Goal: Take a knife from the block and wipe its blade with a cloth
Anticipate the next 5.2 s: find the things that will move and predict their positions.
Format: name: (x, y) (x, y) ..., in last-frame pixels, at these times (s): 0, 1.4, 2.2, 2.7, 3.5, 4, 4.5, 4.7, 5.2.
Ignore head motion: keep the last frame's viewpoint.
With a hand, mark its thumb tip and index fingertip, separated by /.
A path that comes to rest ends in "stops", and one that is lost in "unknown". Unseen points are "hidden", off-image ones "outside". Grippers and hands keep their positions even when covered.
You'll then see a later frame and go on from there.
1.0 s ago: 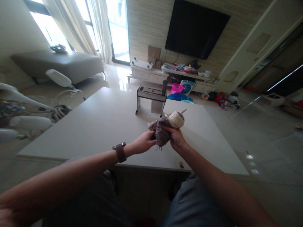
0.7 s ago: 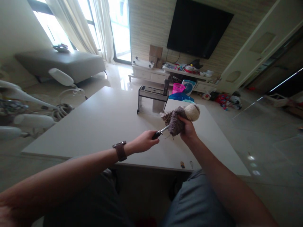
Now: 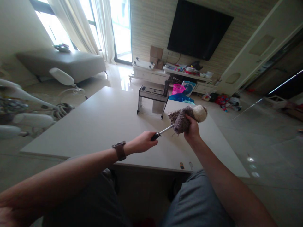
fluffy gray-purple cloth with cream plush head: (185, 119) (179, 122) (177, 124) (176, 124) stops
right hand: (184, 115)/(185, 113) (178, 118)/(179, 116) (175, 119)/(177, 116) (175, 120)/(176, 117) (174, 120)/(175, 117) stops

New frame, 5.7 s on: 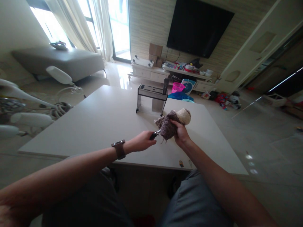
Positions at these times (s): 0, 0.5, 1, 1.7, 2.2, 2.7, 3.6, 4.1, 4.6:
black-handled knife-like sharpening steel: (157, 133) (157, 133) (157, 133) (157, 133) (156, 134) (156, 133) (152, 137) stops
fluffy gray-purple cloth with cream plush head: (171, 124) (171, 124) (171, 124) (170, 124) (170, 125) (170, 125) (165, 127) stops
left hand: (157, 142)/(152, 142) (156, 141)/(152, 142) (156, 142)/(152, 142) (157, 141)/(152, 141) (156, 141)/(152, 142) (157, 141)/(152, 142) (159, 143)/(160, 143) stops
right hand: (169, 121)/(170, 117) (169, 121)/(170, 117) (169, 121)/(170, 117) (169, 121)/(170, 118) (168, 121)/(169, 117) (168, 121)/(169, 118) (161, 128)/(165, 122) stops

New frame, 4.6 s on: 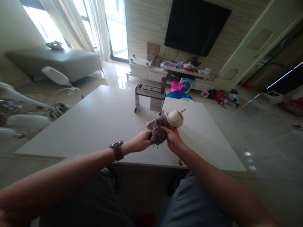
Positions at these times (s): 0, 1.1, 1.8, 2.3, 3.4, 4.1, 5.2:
black-handled knife-like sharpening steel: (151, 136) (150, 136) (150, 136) (150, 136) (156, 130) (155, 129) (150, 136)
fluffy gray-purple cloth with cream plush head: (163, 125) (162, 126) (162, 127) (162, 127) (175, 117) (173, 117) (162, 125)
left hand: (157, 141)/(158, 141) (157, 141)/(158, 141) (157, 141)/(159, 140) (156, 141)/(159, 140) (156, 139)/(152, 140) (156, 137)/(152, 140) (158, 140)/(157, 140)
right hand: (158, 126)/(162, 120) (158, 125)/(162, 120) (158, 126)/(161, 122) (159, 126)/(162, 121) (172, 115)/(174, 111) (170, 117)/(171, 114) (158, 126)/(160, 122)

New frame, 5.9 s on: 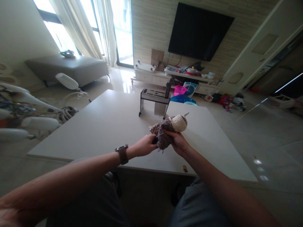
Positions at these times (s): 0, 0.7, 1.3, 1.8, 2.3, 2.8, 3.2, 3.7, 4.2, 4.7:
black-handled knife-like sharpening steel: (155, 140) (155, 140) (155, 140) (155, 140) (155, 140) (155, 140) (155, 140) (155, 140) (155, 139) (164, 135)
fluffy gray-purple cloth with cream plush head: (168, 130) (168, 130) (168, 130) (167, 130) (167, 130) (167, 130) (167, 131) (167, 130) (168, 129) (191, 118)
right hand: (164, 131)/(165, 126) (163, 131)/(165, 126) (163, 131)/(165, 125) (163, 131)/(165, 126) (163, 130)/(165, 126) (163, 131)/(165, 126) (163, 131)/(165, 127) (163, 131)/(164, 127) (163, 130)/(167, 125) (188, 115)/(189, 113)

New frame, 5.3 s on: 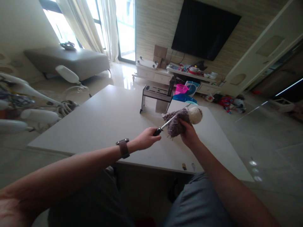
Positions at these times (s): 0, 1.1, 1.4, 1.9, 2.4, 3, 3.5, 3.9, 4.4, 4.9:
black-handled knife-like sharpening steel: (162, 127) (157, 136) (165, 131) (166, 132) (158, 134) (166, 131) (167, 132) (166, 130) (165, 128) (157, 132)
fluffy gray-purple cloth with cream plush head: (181, 120) (168, 128) (183, 119) (198, 116) (169, 126) (183, 119) (187, 118) (189, 117) (193, 116) (170, 126)
left hand: (162, 138)/(157, 139) (165, 142)/(164, 141) (164, 142)/(159, 141) (164, 143)/(158, 144) (164, 141)/(160, 141) (167, 143)/(161, 141) (165, 134)/(157, 141) (163, 134)/(158, 139) (162, 133)/(158, 136) (162, 135)/(163, 135)
right hand: (178, 119)/(179, 116) (164, 128)/(168, 122) (180, 117)/(183, 113) (196, 112)/(196, 110) (166, 126)/(167, 121) (180, 117)/(183, 114) unknown

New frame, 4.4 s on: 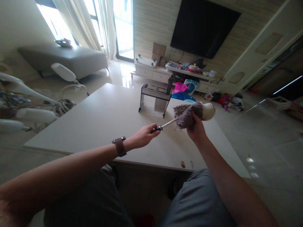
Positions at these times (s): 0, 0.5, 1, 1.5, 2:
black-handled knife-like sharpening steel: (163, 126) (156, 130) (165, 128) (168, 130) (166, 122)
fluffy gray-purple cloth with cream plush head: (192, 115) (169, 125) (184, 117) (204, 114) (180, 120)
left hand: (160, 132)/(157, 134) (161, 134)/(162, 133) (165, 134)/(160, 137) (164, 138)/(160, 139) (164, 128)/(158, 135)
right hand: (190, 112)/(190, 109) (164, 126)/(168, 120) (181, 116)/(185, 111) (201, 111)/(202, 108) (178, 118)/(179, 115)

